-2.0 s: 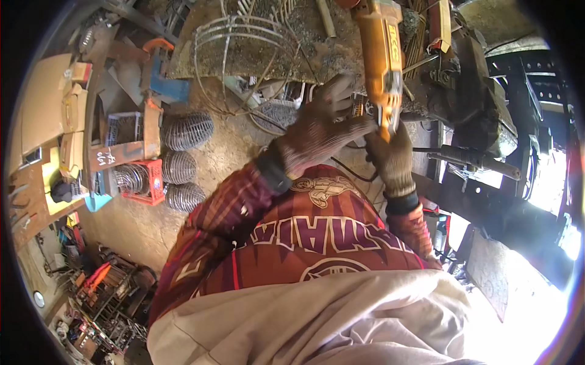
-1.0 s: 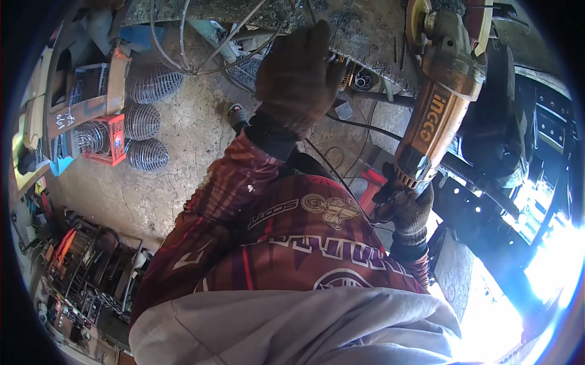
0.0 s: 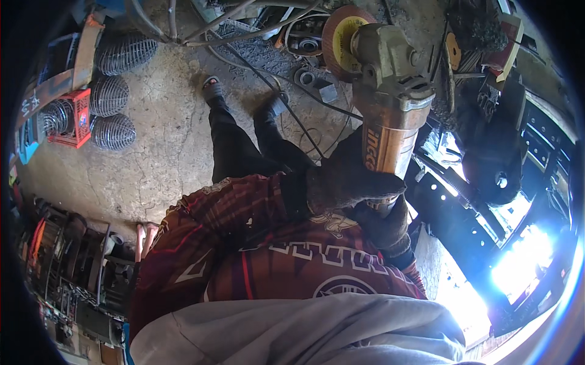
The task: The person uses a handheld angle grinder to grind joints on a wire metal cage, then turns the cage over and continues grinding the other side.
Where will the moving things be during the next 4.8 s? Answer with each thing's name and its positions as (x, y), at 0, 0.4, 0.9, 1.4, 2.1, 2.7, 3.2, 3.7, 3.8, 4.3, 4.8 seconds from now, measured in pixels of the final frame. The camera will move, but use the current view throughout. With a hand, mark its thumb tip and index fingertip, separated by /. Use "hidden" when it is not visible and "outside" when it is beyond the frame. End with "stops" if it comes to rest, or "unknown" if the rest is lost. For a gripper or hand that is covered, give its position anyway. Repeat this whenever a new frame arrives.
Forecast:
orange angle grinder: (391, 114) (395, 115) (404, 115) (398, 110) (446, 68) (443, 48) (436, 34) (440, 30) (442, 33) (419, 73) (419, 73)
short thin metal rod: (388, 12) (388, 12) (388, 12) (388, 12) (388, 12) outside outside (346, 14) (346, 25) (349, 39) (381, 35)
left hand: (400, 192)/(402, 137) (399, 196)/(401, 132) (401, 194)/(401, 129) (402, 186)/(399, 126) (459, 145)/(439, 100) (388, 51)/(373, 27) (361, 31)/(343, 16) (313, 89)/(309, 70) (309, 97)/(307, 79) (310, 117)/(306, 95) (317, 132)/(319, 116)
right hand: (353, 207)/(374, 175) (347, 210)/(379, 178) (349, 214)/(378, 180) (346, 208)/(382, 178) (373, 156)/(417, 133) (413, 119)/(402, 113) (404, 98)/(385, 77) (408, 85)/(380, 79) (412, 93)/(380, 88) (405, 118)/(416, 111) (345, 84)/(333, 75)

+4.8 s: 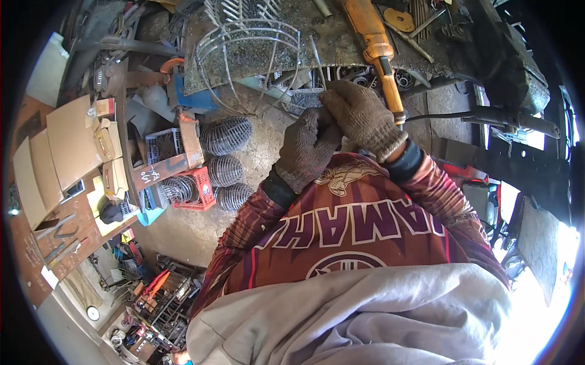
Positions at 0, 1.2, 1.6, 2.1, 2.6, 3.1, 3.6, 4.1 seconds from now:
short thin metal rod: (319, 66) (297, 63) (292, 62) (289, 64) (284, 67) (288, 65) (320, 41) (320, 34)
left hand: (334, 129)/(332, 121) (245, 96)/(245, 97) (238, 98)/(237, 111) (245, 95)/(241, 110) (246, 93)/(245, 107) (238, 99)/(236, 104) (267, 96)/(266, 87) (334, 111)/(332, 95)
right hand: (325, 98)/(328, 97) (305, 84)/(301, 82) (300, 89)/(296, 84) (299, 92)/(293, 88) (290, 95)/(286, 94) (298, 90)/(291, 89) (323, 72)/(332, 49) (381, 96)/(389, 91)

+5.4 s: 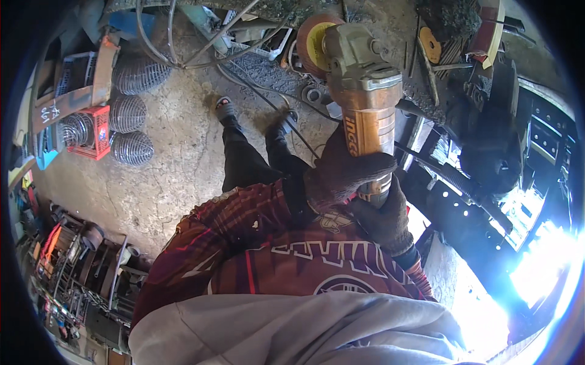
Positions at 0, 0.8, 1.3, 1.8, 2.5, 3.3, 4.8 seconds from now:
orange angle grinder: (364, 100) (364, 94) (360, 93) (359, 94) (357, 95) stops
left hand: (392, 165)/(383, 124) (376, 155)/(378, 118) (375, 153)/(373, 112) (372, 152)/(373, 118) stops
right hand: (347, 204)/(368, 165) (342, 197)/(366, 166) (340, 196)/(367, 165) (338, 198)/(368, 167) (336, 197)/(363, 164) stops

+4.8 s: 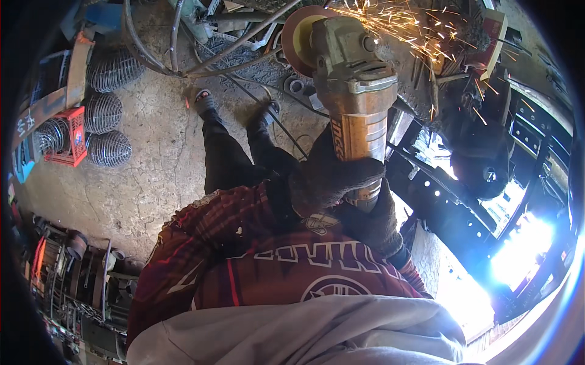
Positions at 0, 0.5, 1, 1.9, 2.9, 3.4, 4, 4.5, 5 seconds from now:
left hand: (379, 171)/(379, 129) (380, 170)/(381, 130) (378, 171)/(380, 131) (376, 172)/(377, 132) (382, 171)/(381, 131) (380, 173)/(380, 131) (381, 175)/(382, 140) stops

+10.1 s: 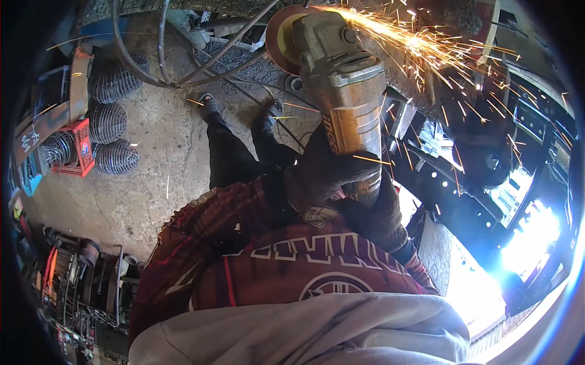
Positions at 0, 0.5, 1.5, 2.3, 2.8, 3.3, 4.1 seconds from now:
orange angle grinder: (345, 94) (342, 94) (369, 106) (417, 123) (404, 158) (288, 178) (131, 131)
left hand: (374, 166)/(372, 124) (373, 164)/(368, 118) (390, 175)/(389, 132) (428, 211)/(429, 150) (356, 276)/(397, 178) (239, 306)/(280, 211) (89, 229)/(122, 182)
right hand: (335, 203)/(361, 161) (333, 200)/(360, 161) (345, 205)/(368, 169) (360, 212)/(376, 178) (293, 233)/(320, 204) (216, 258)/(241, 224) (101, 236)/(131, 209)

